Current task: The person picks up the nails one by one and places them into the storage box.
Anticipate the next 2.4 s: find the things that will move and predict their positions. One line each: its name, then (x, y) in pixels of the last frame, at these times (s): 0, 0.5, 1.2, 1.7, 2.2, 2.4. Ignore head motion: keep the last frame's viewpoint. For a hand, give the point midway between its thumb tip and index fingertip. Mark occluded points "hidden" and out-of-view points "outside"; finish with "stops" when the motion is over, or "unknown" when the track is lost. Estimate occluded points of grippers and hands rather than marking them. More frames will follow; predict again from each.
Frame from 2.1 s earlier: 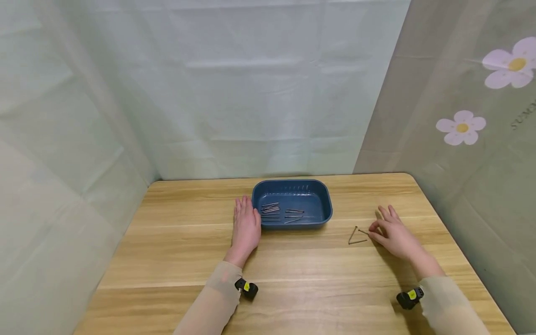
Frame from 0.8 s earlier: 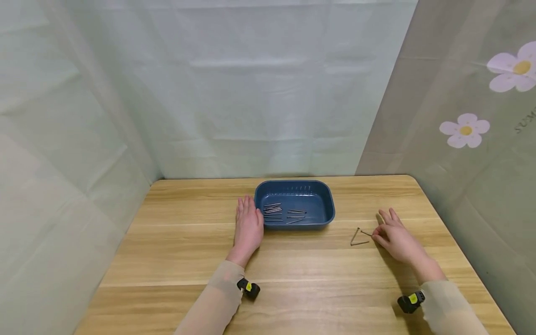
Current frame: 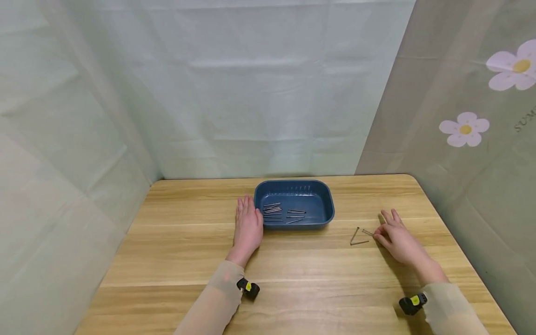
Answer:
thin metal nail: (368, 233) (370, 227) (357, 221) (340, 209) (319, 206) hidden
right hand: (368, 238) (368, 233) (356, 226) (337, 214) (318, 211) unknown

